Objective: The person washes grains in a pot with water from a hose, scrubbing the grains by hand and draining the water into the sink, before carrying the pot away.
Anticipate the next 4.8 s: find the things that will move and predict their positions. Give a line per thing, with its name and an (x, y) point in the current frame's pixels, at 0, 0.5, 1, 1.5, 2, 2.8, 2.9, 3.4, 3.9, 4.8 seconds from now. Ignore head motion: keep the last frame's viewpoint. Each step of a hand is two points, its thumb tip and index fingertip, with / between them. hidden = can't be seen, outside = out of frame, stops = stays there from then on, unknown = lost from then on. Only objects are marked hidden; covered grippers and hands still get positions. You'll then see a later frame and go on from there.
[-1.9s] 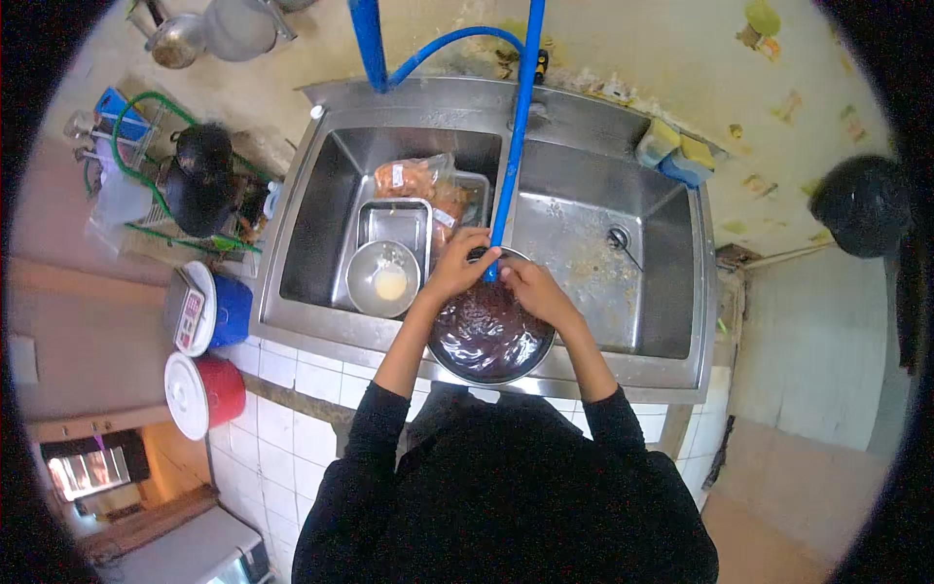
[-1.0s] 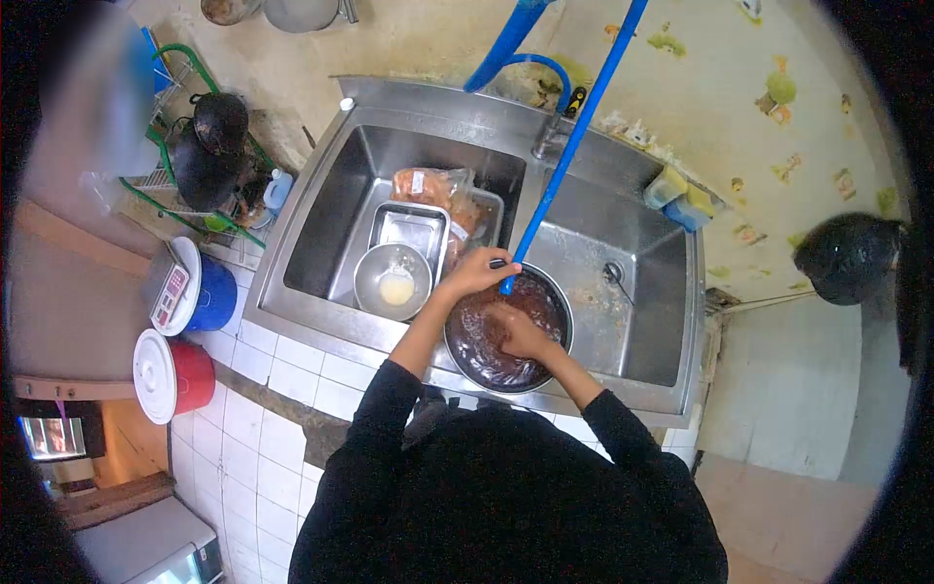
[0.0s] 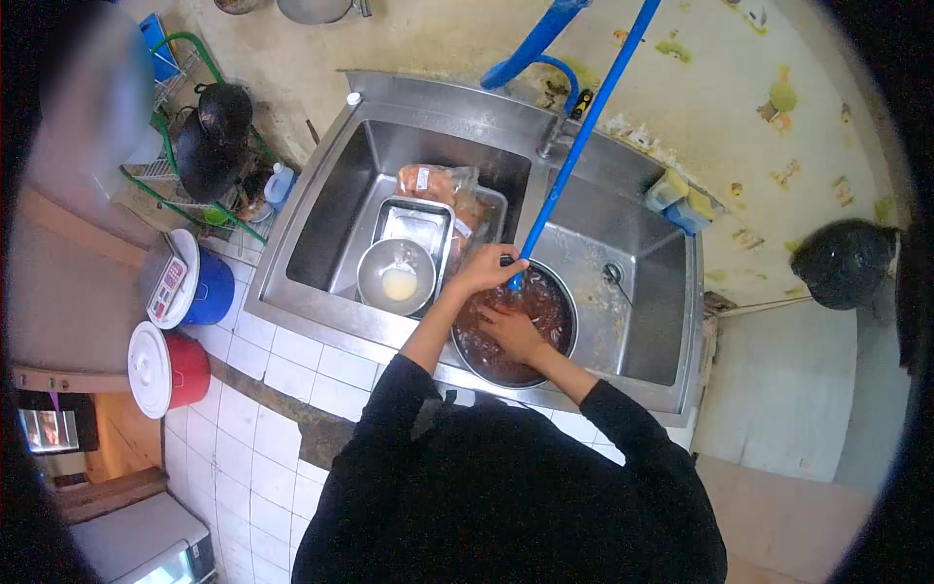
blue water hose: (582, 139) (585, 141) (581, 141) (581, 148) (580, 148) (576, 160) (576, 158) (576, 156) (584, 155) (553, 134)
left hand: (527, 267)/(517, 263) (524, 267)/(513, 261) (525, 266)/(514, 263) (524, 266)/(515, 261) (524, 264)/(514, 261) (522, 265)/(512, 263) (523, 266)/(515, 264) (522, 265)/(512, 262) (538, 266)/(533, 260) (498, 235)/(490, 228)
right hand: (497, 349)/(483, 323) (499, 321)/(510, 300) (486, 343)/(484, 313) (496, 313)/(509, 302) (489, 340)/(491, 331) (506, 338)/(523, 318) (505, 347)/(518, 316) (477, 330)/(483, 310) (488, 318)/(510, 313) (541, 309)/(535, 292)

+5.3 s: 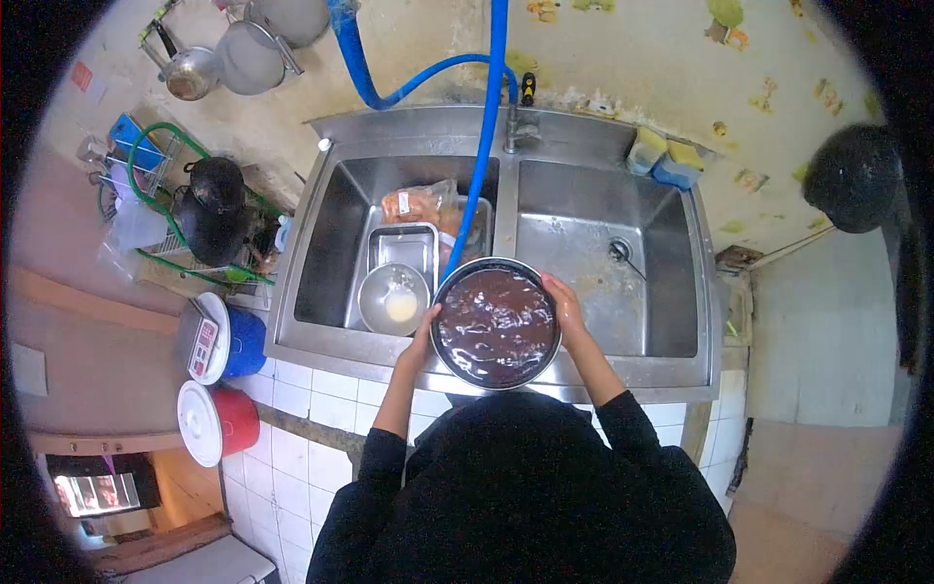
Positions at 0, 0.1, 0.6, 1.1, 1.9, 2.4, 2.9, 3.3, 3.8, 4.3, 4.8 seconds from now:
left hand: (434, 303)/(454, 308) (435, 303)/(458, 307) (428, 289)/(447, 291) (434, 293)/(436, 297) (444, 285)/(443, 287) (442, 283)/(438, 289) (448, 281)/(438, 287) (454, 278)/(436, 289) (448, 277)/(449, 287) (448, 276)/(448, 287) (455, 271)/(442, 285)
right hand: (546, 277)/(533, 274) (547, 277)/(534, 274) (540, 269)/(524, 261) (539, 257)/(518, 253) (547, 256)/(527, 250) (549, 258)/(531, 252) stops

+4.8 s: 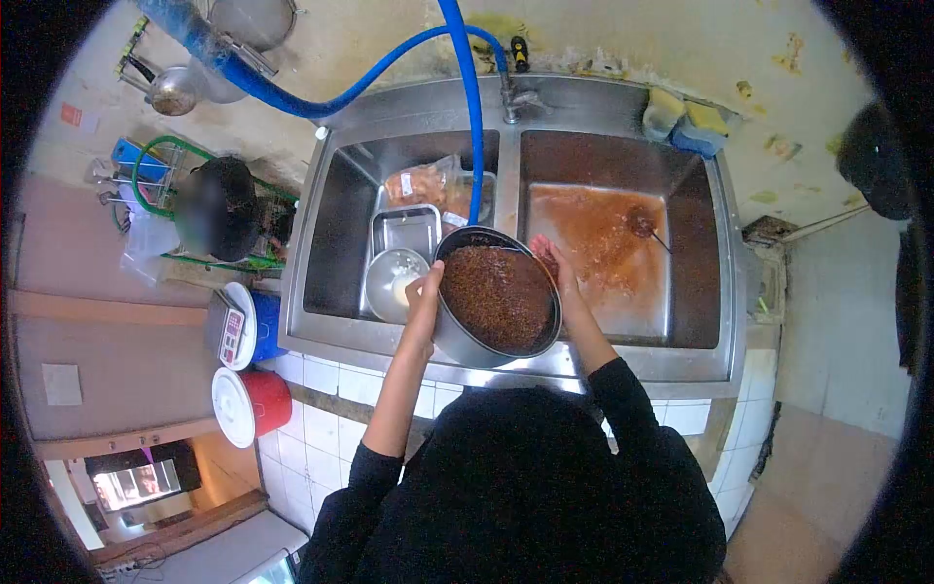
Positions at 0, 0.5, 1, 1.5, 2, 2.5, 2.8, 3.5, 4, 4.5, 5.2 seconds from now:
round metal pot of grains: (496, 296) (490, 310) (503, 316) (495, 316) stops
blue water hose: (476, 112) (476, 112) (476, 112) (476, 112) (497, 102) (486, 115) (482, 118) (481, 122) (480, 112) (482, 108) (489, 96)
left hand: (436, 267)/(433, 277) (433, 313)/(448, 311) (448, 326)/(443, 304) (464, 233)/(461, 221) (469, 196)/(475, 208) (493, 228)/(497, 221) (494, 225)/(492, 221) stops
right hand: (553, 242)/(537, 236) (548, 234)/(530, 225) (548, 238)/(532, 230) (537, 242)/(522, 237) (543, 241)/(528, 237) (516, 291)/(526, 284) (456, 291)/(470, 275) (493, 344)/(485, 320) (501, 330)/(487, 307) (498, 327)/(496, 301) (480, 319)/(481, 295)

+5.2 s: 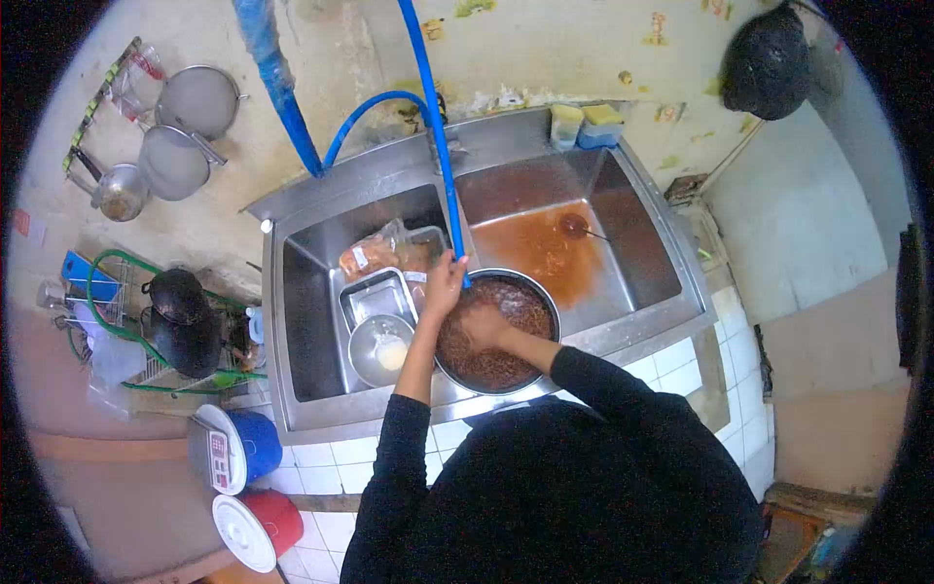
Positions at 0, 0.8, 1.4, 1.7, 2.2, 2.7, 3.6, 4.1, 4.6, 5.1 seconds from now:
blue water hose: (441, 142) (439, 142) (443, 145) (442, 140) (449, 149) (449, 153) (450, 158) stops
right hand: (476, 347)/(468, 326) (505, 333)/(472, 314) (483, 360)/(455, 334) (480, 332)/(473, 317) (481, 338)/(472, 320) (506, 329)/(499, 311) (521, 341)/(485, 334) (482, 341)/(475, 324) (498, 334)/(478, 326) (479, 363)/(457, 351)

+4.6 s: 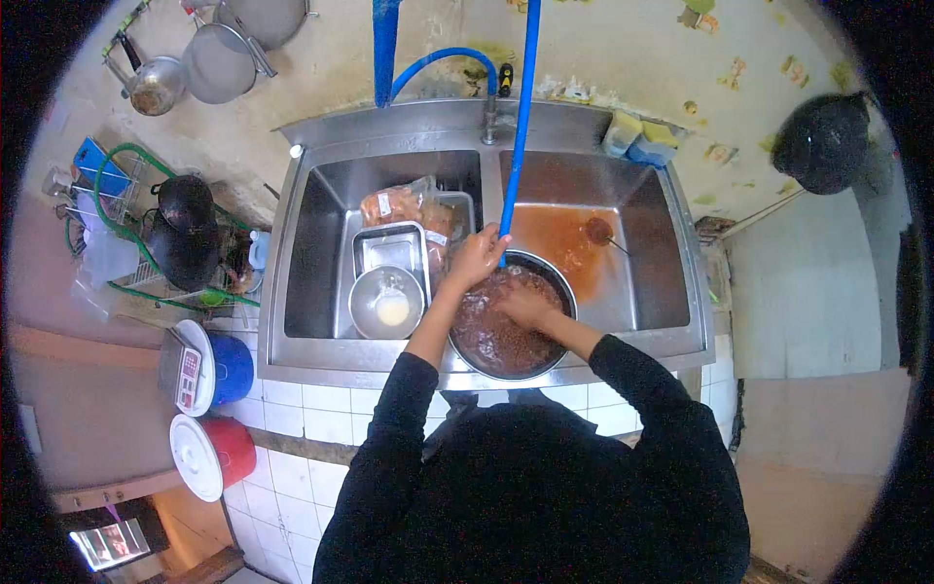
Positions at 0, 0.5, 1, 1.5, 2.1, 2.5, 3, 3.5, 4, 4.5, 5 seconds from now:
blue water hose: (521, 134) (520, 133) (515, 139) (520, 135) (515, 134) (515, 132) (515, 131) (516, 130) (513, 123) (500, 119) (528, 118)
left hand: (508, 238)/(501, 234) (508, 236)/(500, 234) (505, 236)/(498, 234) (507, 235)/(501, 231) (507, 236)/(502, 230) (508, 237)/(502, 234) (506, 238)/(499, 237) (505, 239)/(501, 235) (499, 241)/(493, 236) (512, 250)/(505, 246) (535, 246)/(522, 239)
right hand: (510, 316)/(492, 303) (485, 339)/(467, 322) (499, 326)/(499, 307) (497, 311)/(481, 290) (483, 315)/(485, 309) (484, 329)/(468, 310) (503, 332)/(477, 324) (498, 308)/(480, 299) (480, 323)/(471, 309) (498, 300)/(497, 291) (481, 303)/(483, 275)

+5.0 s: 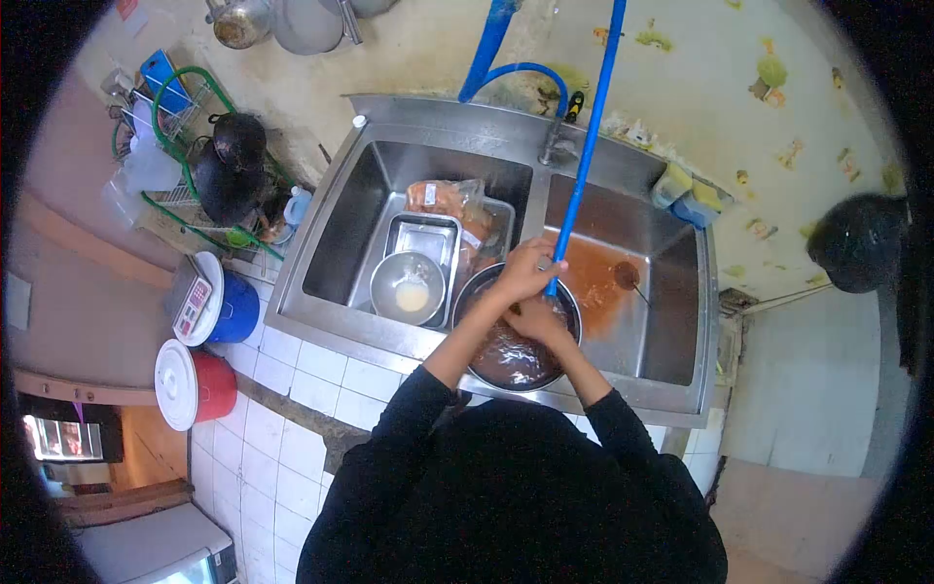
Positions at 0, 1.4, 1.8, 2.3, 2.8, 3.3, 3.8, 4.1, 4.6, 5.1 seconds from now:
blue water hose: (590, 146) (583, 151) (557, 134) (555, 146) stops
left hand: (565, 268)/(555, 259) (556, 253)/(547, 251) (520, 223)/(517, 221) (474, 268)/(482, 267) (456, 295)/(468, 304) (468, 296)/(476, 298) (467, 312)/(460, 310) (468, 308)/(457, 315) (484, 303)/(463, 310) (492, 300)/(462, 312)
right hand: (500, 310)/(508, 284) (516, 298)/(518, 299) (525, 297)/(520, 290) (531, 327)/(517, 298) (565, 293)/(556, 290) (566, 283)/(553, 274) (565, 276)/(544, 271) stops

